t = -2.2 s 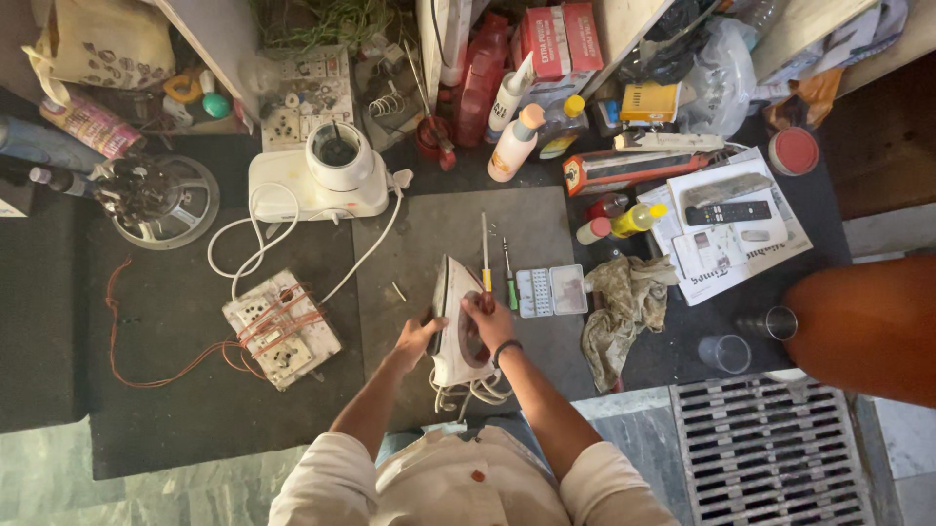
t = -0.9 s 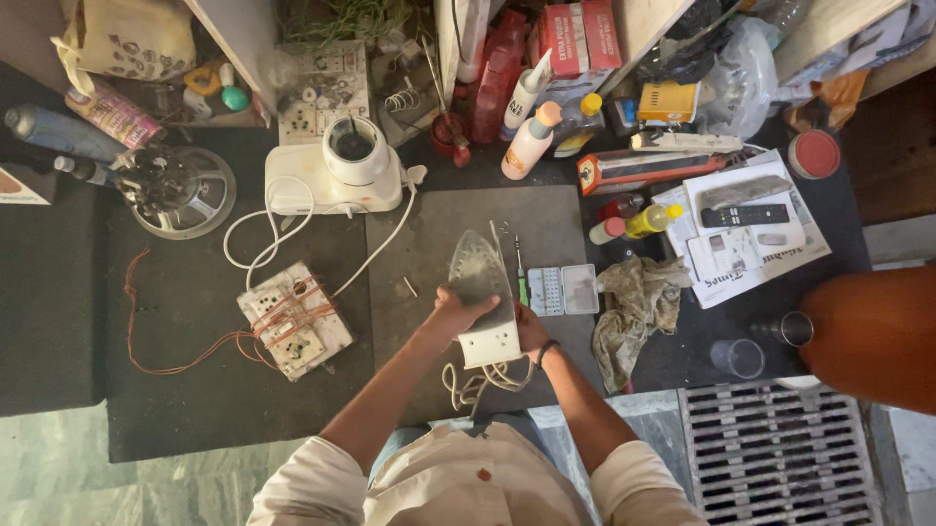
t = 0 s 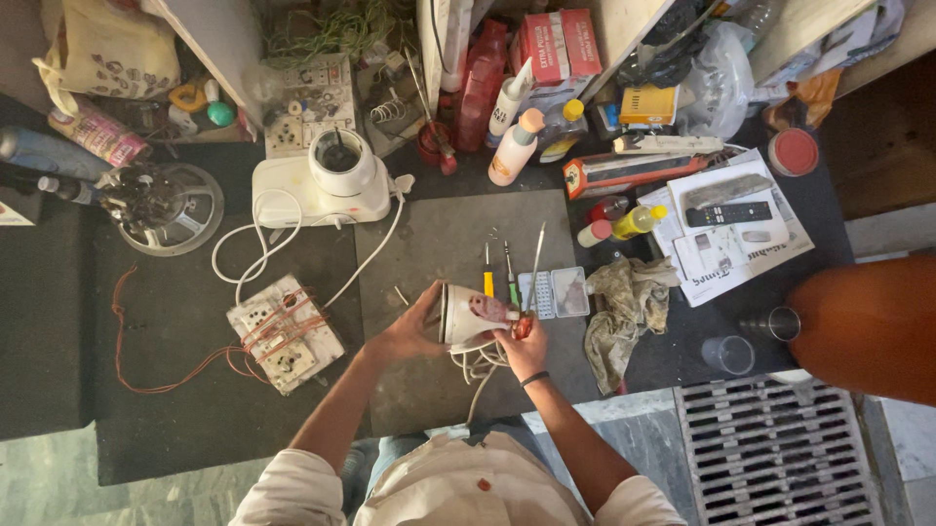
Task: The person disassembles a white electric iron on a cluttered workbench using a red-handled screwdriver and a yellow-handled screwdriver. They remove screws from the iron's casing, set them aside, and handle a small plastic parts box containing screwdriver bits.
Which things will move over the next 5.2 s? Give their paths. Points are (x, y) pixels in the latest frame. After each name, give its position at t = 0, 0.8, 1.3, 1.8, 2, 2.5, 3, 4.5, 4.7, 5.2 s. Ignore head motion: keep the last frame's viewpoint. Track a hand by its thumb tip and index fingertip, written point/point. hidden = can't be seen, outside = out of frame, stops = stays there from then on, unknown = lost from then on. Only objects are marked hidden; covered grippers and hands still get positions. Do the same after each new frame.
white electric iron: (472, 317) (467, 321) (471, 323) (473, 322) (466, 322) (465, 321) (471, 321) (436, 305) (433, 315) (445, 316)
red-handled screwdriver: (532, 283) (506, 294) (502, 299) (494, 318) (480, 300) (481, 300) (497, 292) (472, 284) (470, 291) (468, 292)
left hand: (446, 352)/(436, 282) (435, 351)/(447, 281) (473, 343)/(465, 309) (477, 348)/(472, 324) (475, 345)/(474, 313) (468, 339)/(466, 312) (477, 337)/(478, 309) (391, 260)/(408, 259) (383, 261)/(402, 264) (424, 303)/(416, 306)
right hand: (495, 329)/(511, 318) (487, 339)/(498, 324) (489, 343)/(497, 325) (487, 349)/(506, 327) (477, 343)/(492, 315) (474, 341)/(486, 316) (484, 337)/(491, 318) (471, 334)/(482, 315) (468, 344)/(478, 325) (465, 341)/(480, 323)

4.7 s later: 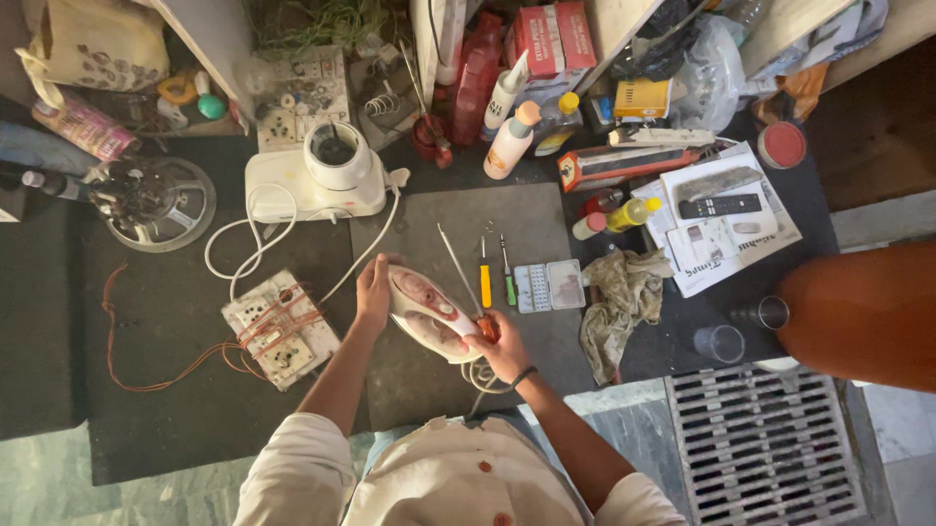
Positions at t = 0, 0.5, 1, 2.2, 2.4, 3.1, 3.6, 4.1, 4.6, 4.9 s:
white electric iron: (431, 311) (444, 312) (444, 311) (458, 320) (456, 318) (460, 311) (456, 310) (453, 316) stops
green-handled screwdriver: (506, 272) (506, 272) (506, 272) (506, 272) (506, 272) (506, 272) (509, 260) (507, 270) (468, 291) (472, 308)
left hand: (380, 258)/(399, 261) (421, 299)/(413, 303) (436, 296)/(453, 304) (452, 295)/(454, 301) (456, 298)/(464, 305) (463, 300)/(462, 307) (461, 301)/(459, 303) (457, 306)/(454, 311) (445, 301)/(440, 280) (441, 300)/(440, 280)
right hand: (467, 339)/(476, 320) (464, 336)/(479, 318) (460, 336)/(470, 325) (489, 310)/(493, 299) (484, 304)/(484, 284) (493, 285)/(511, 269) (503, 281)/(519, 276) (507, 287)/(519, 283) (481, 309)/(489, 298) (479, 311)/(484, 302)

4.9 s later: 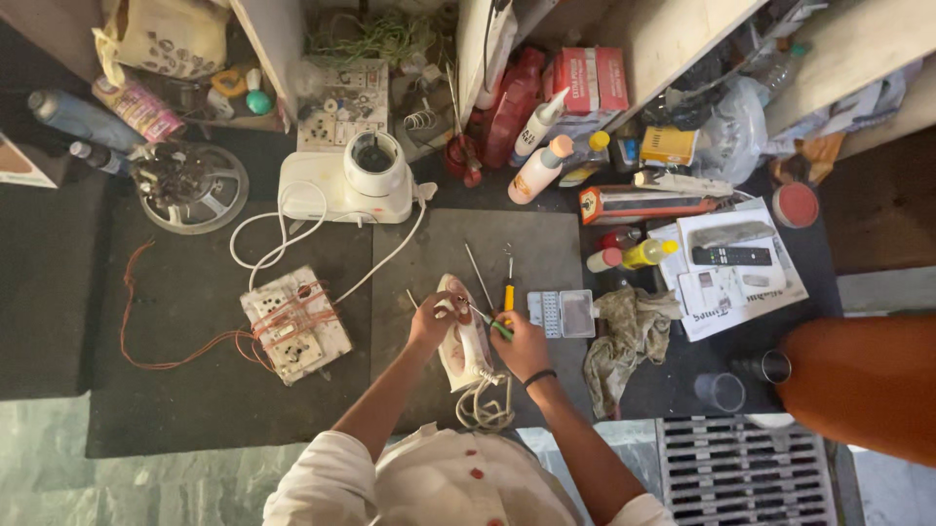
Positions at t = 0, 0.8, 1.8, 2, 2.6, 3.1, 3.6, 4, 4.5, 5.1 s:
green-handled screwdriver: (490, 321) (485, 306) (465, 299) (465, 299) hidden hidden hidden hidden hidden hidden
left hand: (453, 315)/(453, 295) (455, 315)/(457, 295) (469, 321)/(455, 293) (468, 320)/(455, 294) (469, 320)/(454, 294) (459, 295)/(459, 278) stops
right hand: (492, 328)/(498, 319) (484, 305)/(493, 306) (471, 294)/(481, 288) (474, 293)/(479, 287) (460, 292)/(461, 291) (455, 288)/(460, 271) (454, 274)/(467, 262) (463, 286)/(464, 284) (459, 285)/(468, 277) (467, 289)/(463, 285)

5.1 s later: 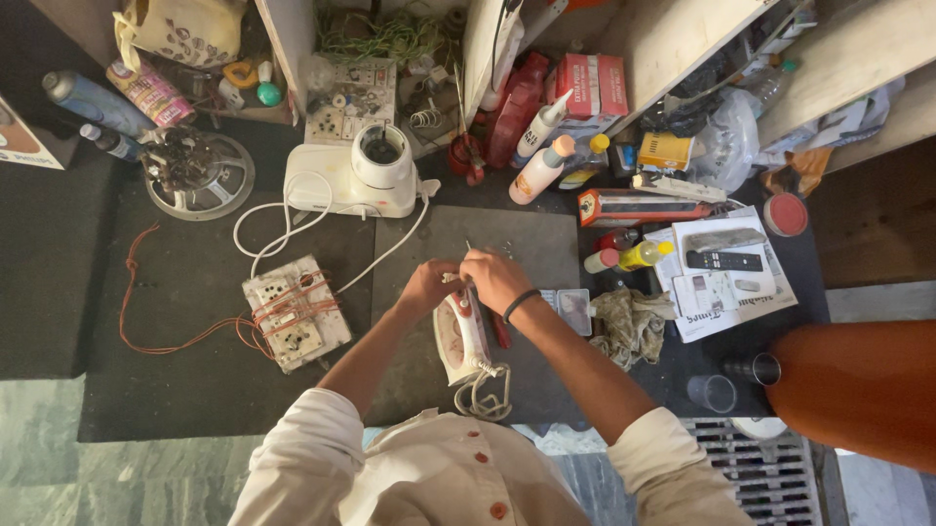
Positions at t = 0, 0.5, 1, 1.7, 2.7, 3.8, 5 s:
green-handled screwdriver: hidden (463, 276) (466, 280) hidden (486, 285) hidden hidden
left hand: (462, 286)/(465, 275) (466, 287)/(464, 274) (463, 283)/(466, 273) (468, 285)/(468, 273) (449, 315)/(451, 286) (453, 297)/(454, 285) (451, 291)/(448, 288)
right hand: (468, 279)/(465, 276) (468, 284)/(464, 274) (467, 286)/(468, 271) (471, 279)/(472, 272) (485, 281)/(503, 292) (466, 279)/(476, 272) (463, 292)/(460, 284)

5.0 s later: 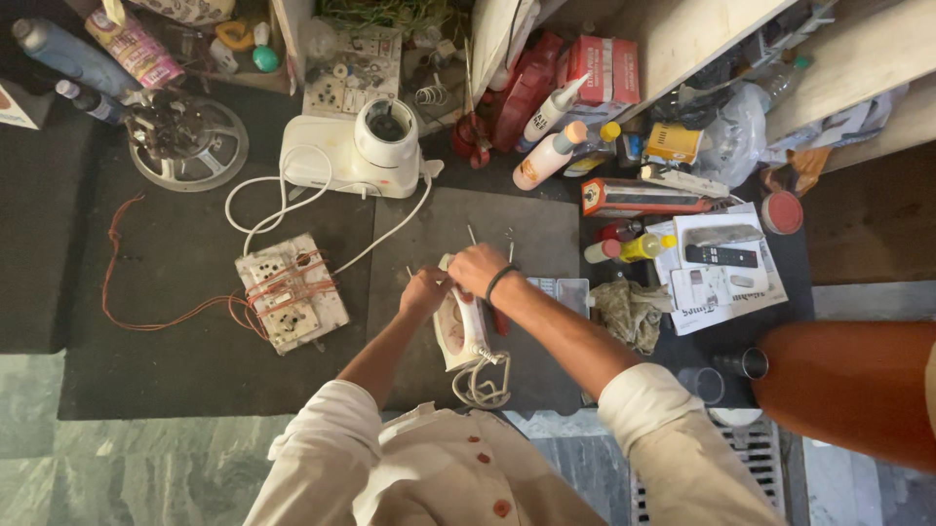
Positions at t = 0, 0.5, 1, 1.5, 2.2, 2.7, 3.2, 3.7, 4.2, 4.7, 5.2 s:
green-handled screwdriver: hidden (469, 275) (469, 276) (478, 273) (492, 268) (499, 282) (497, 286) (492, 286) (478, 280) (478, 275) (469, 279)
right hand: (467, 285)/(464, 276) (477, 268)/(489, 269) (475, 267)/(485, 268) (470, 282)/(475, 276) (491, 270)/(495, 266) (502, 284)/(507, 283) (499, 282)/(509, 296) (498, 282)/(503, 300) (496, 288)/(499, 289) (491, 272)/(486, 282) (480, 274)/(477, 290)

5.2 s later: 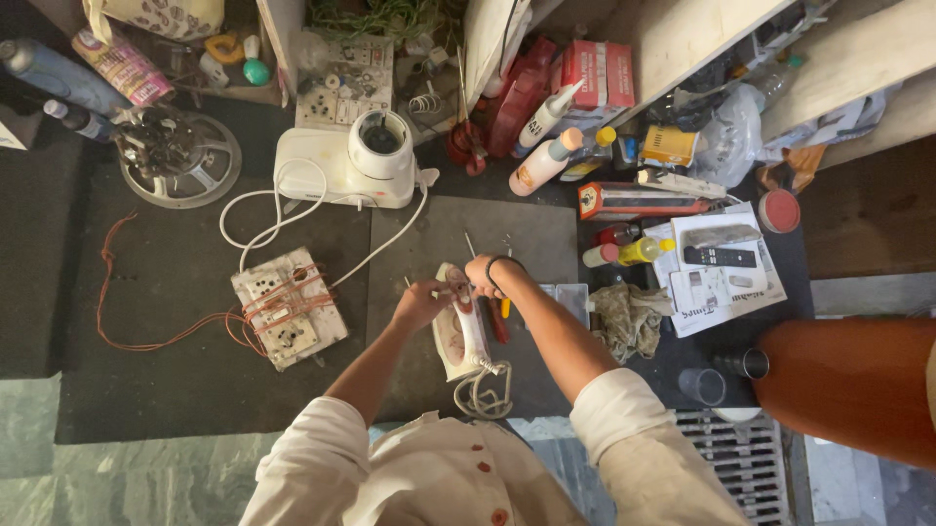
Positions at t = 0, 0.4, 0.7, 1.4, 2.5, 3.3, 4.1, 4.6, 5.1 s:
right hand: (477, 280)/(474, 296) (468, 278)/(480, 285) (466, 297)/(469, 283) (477, 290)/(486, 286) (487, 280)/(493, 273) (469, 298)/(474, 291) (476, 275)/(488, 275) (471, 289)/(476, 276) (479, 280)/(483, 281)

